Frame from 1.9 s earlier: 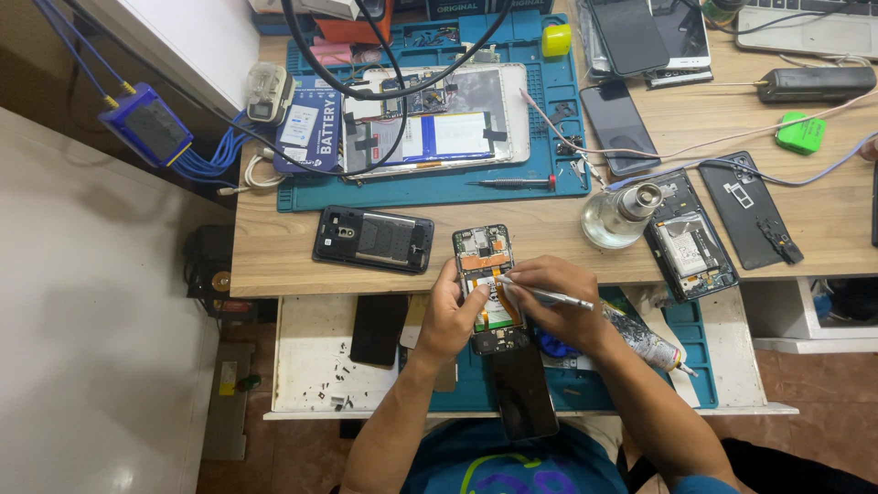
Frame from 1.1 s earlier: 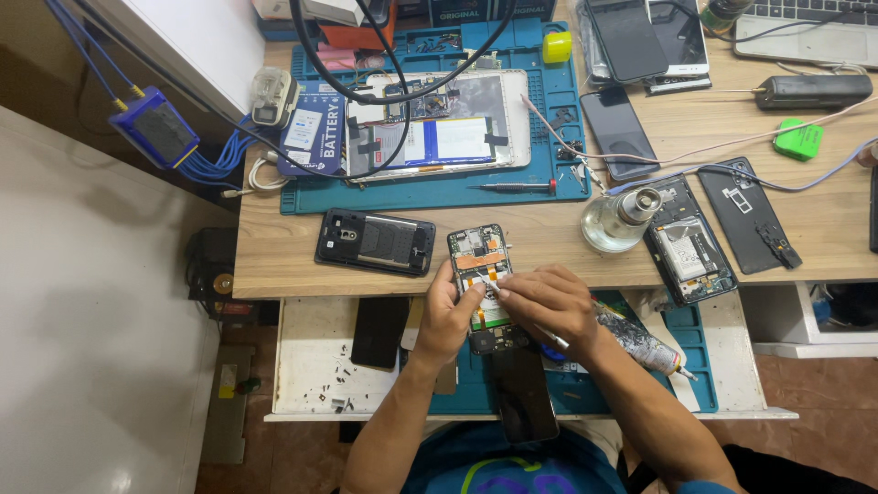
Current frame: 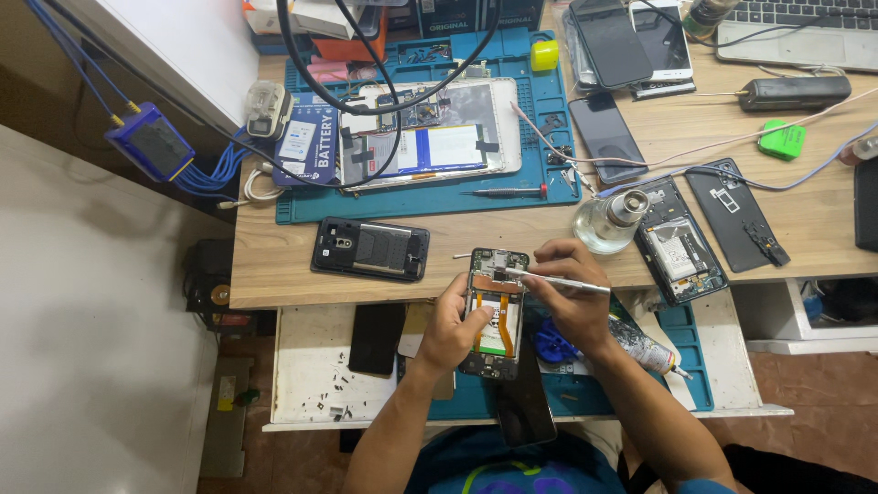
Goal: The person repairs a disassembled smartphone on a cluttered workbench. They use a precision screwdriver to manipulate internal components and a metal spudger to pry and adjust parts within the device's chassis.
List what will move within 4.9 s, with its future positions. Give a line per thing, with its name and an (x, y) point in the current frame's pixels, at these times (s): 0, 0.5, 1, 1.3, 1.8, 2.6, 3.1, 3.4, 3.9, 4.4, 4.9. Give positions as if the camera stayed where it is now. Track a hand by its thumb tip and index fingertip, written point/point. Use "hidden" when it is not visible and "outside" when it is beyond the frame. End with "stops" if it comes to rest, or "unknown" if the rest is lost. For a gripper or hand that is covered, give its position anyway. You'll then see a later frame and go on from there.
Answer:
opened smartphone with exposed battery and orange ribbons: (494, 314) (498, 317) (497, 318) (497, 318) (497, 319) (436, 280) (432, 282) (423, 285) (418, 289) (439, 298) (476, 295)
slim silver metal pry tool: (556, 280) (554, 275) (553, 274) (553, 272) (554, 269) (569, 261) (559, 253) (519, 218) (459, 202) (469, 194) (469, 194)
left hand: (497, 311)/(505, 287) (499, 314)/(510, 291) (499, 317)/(509, 294) (499, 316)/(510, 294) (499, 317)/(510, 293) (424, 274)/(421, 252) (421, 279)/(418, 251) (414, 281)/(407, 251) (412, 281)/(405, 252) (454, 296)/(446, 270) (482, 295)/(479, 264)
right hand: (521, 275)/(530, 269) (520, 270)/(529, 263) (522, 268)/(530, 260) (521, 268)/(529, 260) (523, 268)/(529, 260) (550, 250)/(548, 242) (544, 248)/(549, 244) (525, 238)/(528, 231) (485, 213)/(478, 209) (493, 277)/(486, 263) (509, 281)/(503, 252)

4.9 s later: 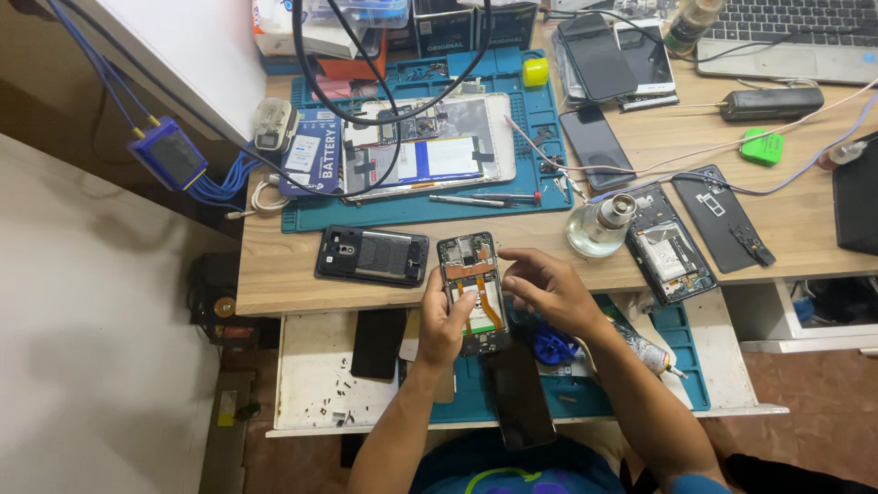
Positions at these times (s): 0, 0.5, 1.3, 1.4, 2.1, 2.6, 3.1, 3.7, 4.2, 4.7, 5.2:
opened smartphone with exposed battery and orange ribbons: (475, 294) (484, 294) (503, 308) (504, 309) (506, 313) (508, 312) (492, 302) stops
left hand: (481, 293)/(477, 264) (484, 291)/(489, 262) (493, 306)/(502, 287) (495, 305)/(504, 288) (498, 310)/(507, 282) (501, 309)/(510, 286) (501, 302)/(493, 267) (511, 312)/(498, 276) stops
right hand: (506, 281)/(500, 254) (504, 288)/(506, 238) (496, 306)/(520, 224) (497, 305)/(519, 224) (496, 300)/(509, 224) (489, 299)/(503, 224) (516, 291)/(526, 215) (506, 296)/(516, 220) (509, 294)/(513, 221) (510, 290)/(512, 214) (509, 287)/(504, 224)

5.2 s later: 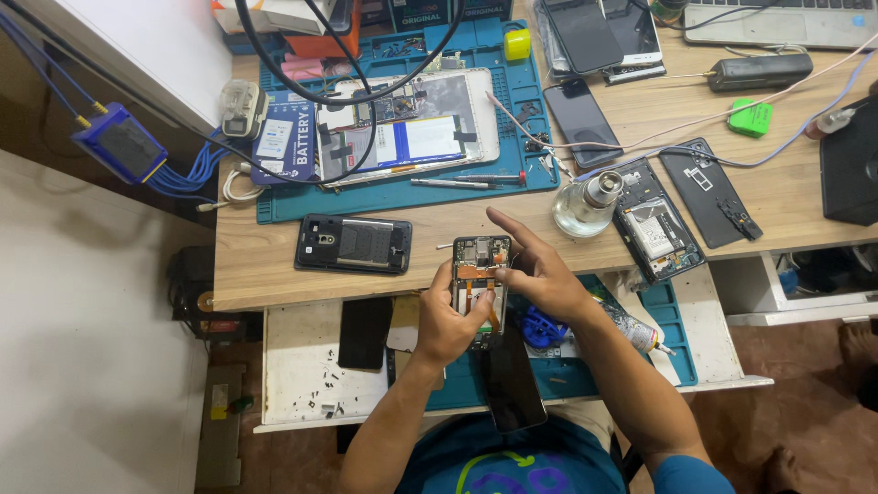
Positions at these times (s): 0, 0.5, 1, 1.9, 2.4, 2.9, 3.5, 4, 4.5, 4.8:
opened smartphone with exposed battery and orange ribbons: (480, 292) (480, 293) (482, 294) (461, 283) (459, 293) (464, 297) (458, 285) (463, 291) (461, 284) (457, 281)
left hand: (494, 296)/(481, 261) (494, 293)/(482, 262) (495, 294)/(484, 262) (461, 270)/(459, 264) (461, 270)/(457, 264) (467, 279)/(463, 268) (464, 279)/(451, 256) (467, 285)/(456, 257) (465, 280)/(453, 263) (465, 276)/(442, 263)
right hand: (494, 272)/(487, 207) (495, 278)/(486, 212) (489, 277)/(481, 213) (481, 281)/(480, 227) (480, 287)/(474, 232) (482, 278)/(476, 227) (477, 279)/(471, 270) (471, 284)/(475, 277) (473, 288)/(467, 280) (474, 282)/(463, 264)

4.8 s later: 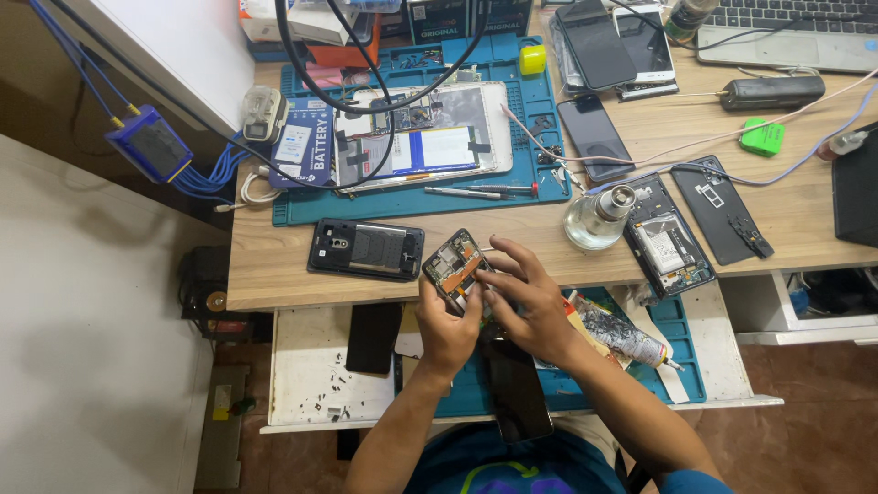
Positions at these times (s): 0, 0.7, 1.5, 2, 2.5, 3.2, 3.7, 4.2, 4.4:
opened smartphone with exposed battery and orange ribbons: (471, 288) (473, 287) (486, 296) (489, 299) (484, 302) (484, 304) (485, 304) (479, 306) (476, 308)
left hand: (478, 284)/(455, 270) (482, 283)/(459, 270) (497, 299)/(482, 285) (501, 301)/(485, 289) (485, 291)/(481, 288) (485, 295)/(484, 288) (486, 296)/(481, 287) (480, 287)/(480, 276) (481, 288)/(479, 274)
right hand: (487, 290)/(477, 272) (493, 285)/(479, 272) (493, 288)/(496, 234) (496, 291)/(492, 238) (495, 294)/(488, 240) (494, 298)/(486, 241) (496, 300)/(488, 244) (499, 289)/(495, 234) (497, 286)/(488, 243)

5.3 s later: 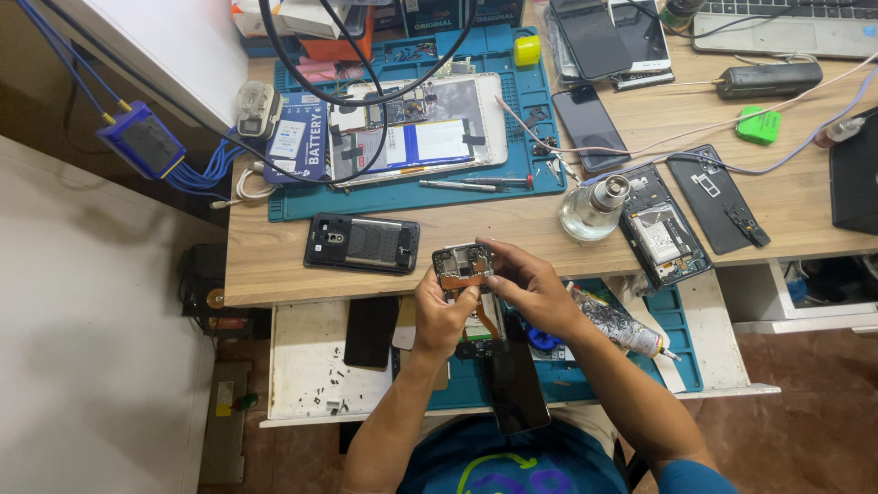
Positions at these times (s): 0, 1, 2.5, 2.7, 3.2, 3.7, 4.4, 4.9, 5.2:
opened smartphone with exposed battery and orange ribbons: (471, 301) (488, 286) (488, 289) (451, 267) (407, 261) (274, 281) (255, 293) stops
black phone housing with grey centre panel: (362, 243) (362, 243) (362, 243) (362, 243) (362, 243) (362, 243) (355, 246) (379, 213) (384, 209)
left hand: (478, 287)/(475, 269) (489, 288)/(481, 250) (495, 296)/(483, 251) (441, 271)/(433, 238) (380, 270)/(380, 234) (235, 318)/(218, 277) (221, 326)/(208, 287) stops
right hand: (491, 281)/(480, 242) (503, 266)/(501, 215) (502, 276)/(501, 214) (519, 262)/(513, 211) (526, 243)/(522, 228) (459, 267)/(451, 262) (389, 282)/(372, 220) (408, 247)/(392, 206) (386, 262)/(391, 257)

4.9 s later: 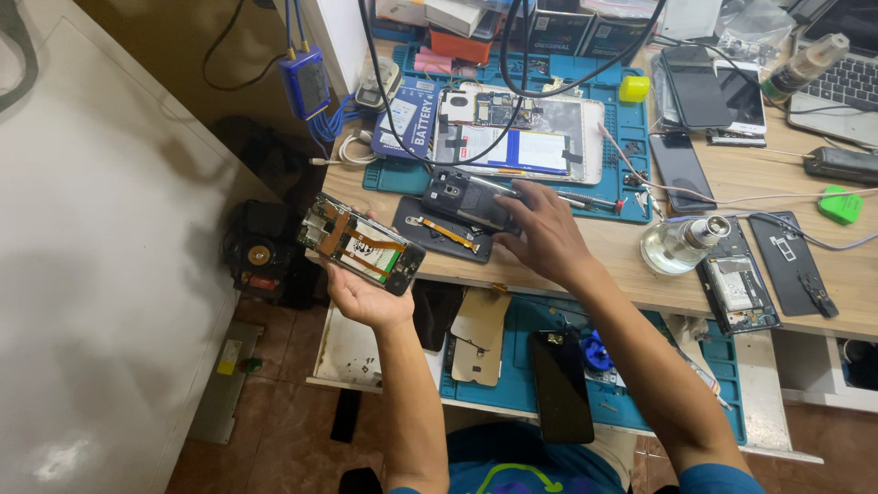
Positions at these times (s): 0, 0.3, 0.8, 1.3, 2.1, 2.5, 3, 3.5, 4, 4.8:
opened smartphone with exposed battery and orange ribbons: (362, 244) (364, 243) (367, 242) (427, 241) (567, 242) (566, 249) (555, 248) (563, 247) (584, 272) (589, 282)
loose orange flex cable: (444, 233) (443, 231) (447, 237) (539, 208) (618, 313) (616, 309) (566, 268) (564, 268) (581, 288) (583, 294)
left hand: (328, 264)/(322, 228) (329, 262)/(321, 228) (334, 259)/(325, 227) (406, 250)/(399, 213) (550, 241)/(557, 209) (548, 249)/(556, 216) (549, 250)/(544, 214) (573, 253)/(566, 221) (588, 285)/(591, 250) (592, 290)/(601, 259)
right hand: (499, 238)/(495, 196) (476, 248)/(481, 244) (481, 247)/(481, 246) (546, 244)/(543, 232) (624, 279)/(622, 278) (605, 273)/(605, 270) (573, 298)/(572, 297) (580, 285)/(578, 288) (601, 265)/(615, 218) (595, 273)/(610, 224)

